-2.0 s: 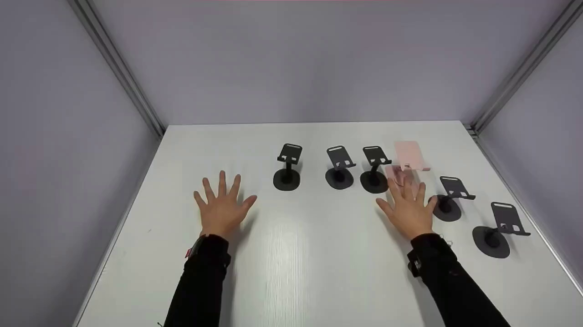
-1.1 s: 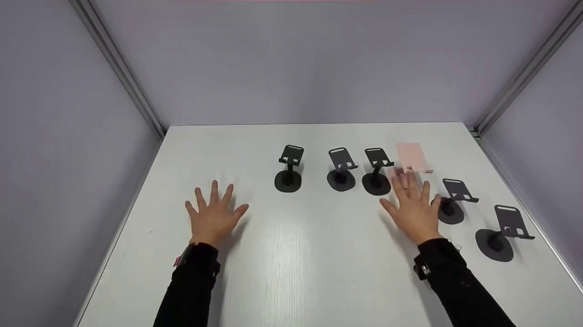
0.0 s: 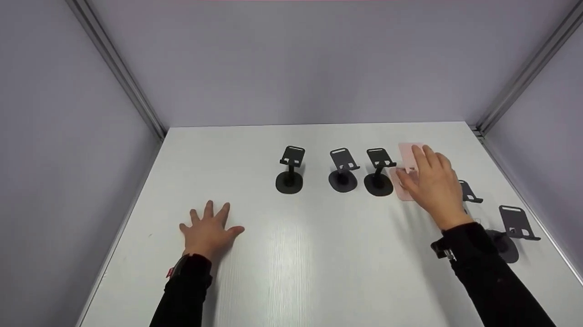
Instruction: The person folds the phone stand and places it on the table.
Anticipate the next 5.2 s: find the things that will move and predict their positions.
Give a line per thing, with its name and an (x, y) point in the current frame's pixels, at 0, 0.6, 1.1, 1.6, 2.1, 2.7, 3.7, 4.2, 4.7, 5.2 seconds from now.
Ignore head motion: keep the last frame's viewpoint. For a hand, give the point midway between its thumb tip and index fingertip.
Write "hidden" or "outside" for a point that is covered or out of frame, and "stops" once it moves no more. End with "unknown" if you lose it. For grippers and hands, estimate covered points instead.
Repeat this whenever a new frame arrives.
pink phone stand: (409, 169) (409, 169) (409, 169) (409, 167) (411, 173) (411, 179) (399, 196) (368, 193) (343, 196) (334, 201)
right hand: (406, 160) (411, 158) (409, 165) (411, 171) (411, 177) (412, 170) (404, 178) (373, 177) (348, 181) (336, 187)

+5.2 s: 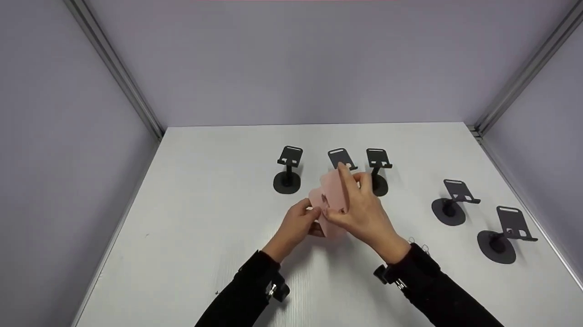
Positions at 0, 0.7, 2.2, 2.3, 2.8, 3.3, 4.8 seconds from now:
pink phone stand: (331, 201) (322, 211) (321, 225) (321, 225) (323, 229) (325, 232) (315, 220)
left hand: (321, 208) (306, 207) (300, 211) (301, 212) (303, 214) (305, 217) (295, 209)
right hand: (333, 187) (335, 192) (332, 214) (332, 214) (335, 215) (336, 218) (331, 234)

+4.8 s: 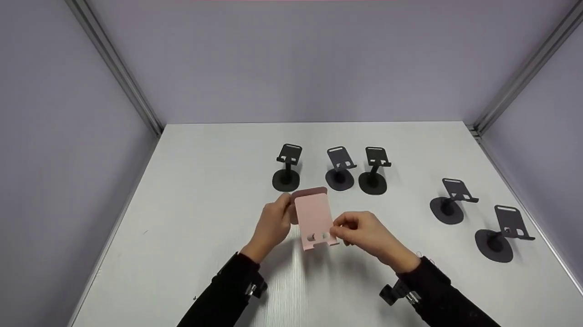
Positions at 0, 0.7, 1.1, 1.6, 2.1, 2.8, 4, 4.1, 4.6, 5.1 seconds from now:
pink phone stand: (313, 218) (313, 219) (315, 220) (316, 221) (317, 220) (319, 222) (320, 227) (321, 228) (325, 230) (334, 236)
left hand: (293, 206) (292, 207) (294, 207) (297, 210) (301, 212) (305, 216) (308, 221) (309, 221) (311, 223) (306, 220)
right hand: (330, 232) (331, 242) (332, 242) (333, 242) (334, 241) (335, 241) (332, 233) (332, 233) (336, 234) (344, 237)

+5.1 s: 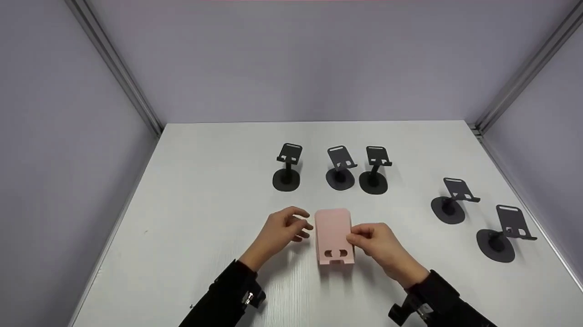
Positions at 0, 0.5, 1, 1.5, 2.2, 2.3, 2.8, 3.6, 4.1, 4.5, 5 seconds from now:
pink phone stand: (334, 236) (353, 245) (366, 262) (372, 263) (372, 256) stops
left hand: (306, 220) (279, 221) (258, 220) (251, 221) unknown
right hand: (345, 237) (362, 246) (374, 261) (380, 262) (383, 255) (383, 255) (383, 257) (393, 229) (399, 204) (400, 184) (387, 172)

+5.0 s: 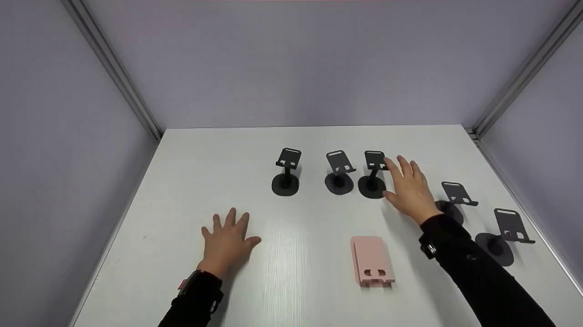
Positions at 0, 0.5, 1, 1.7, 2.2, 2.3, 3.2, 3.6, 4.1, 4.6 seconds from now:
black phone stand: (373, 174) (373, 174) (375, 176) (374, 188) (366, 187) (365, 186) (333, 203) (325, 210) (319, 213) (314, 215)
right hand: (386, 176) (374, 174) (374, 178) (380, 185) (373, 189) (372, 190) (342, 216) (334, 226) (326, 230) (327, 219)

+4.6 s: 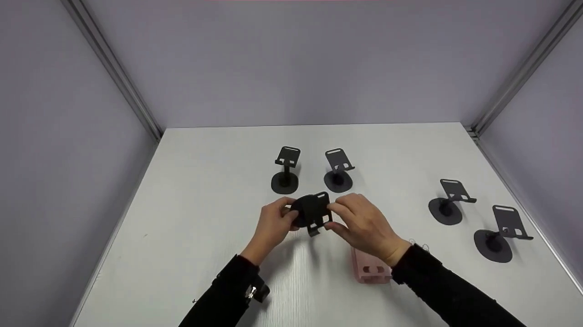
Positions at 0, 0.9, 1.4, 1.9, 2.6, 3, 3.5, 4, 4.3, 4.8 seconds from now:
black phone stand: (312, 213) (315, 223) (316, 225) (315, 225) (316, 226) (317, 227) stops

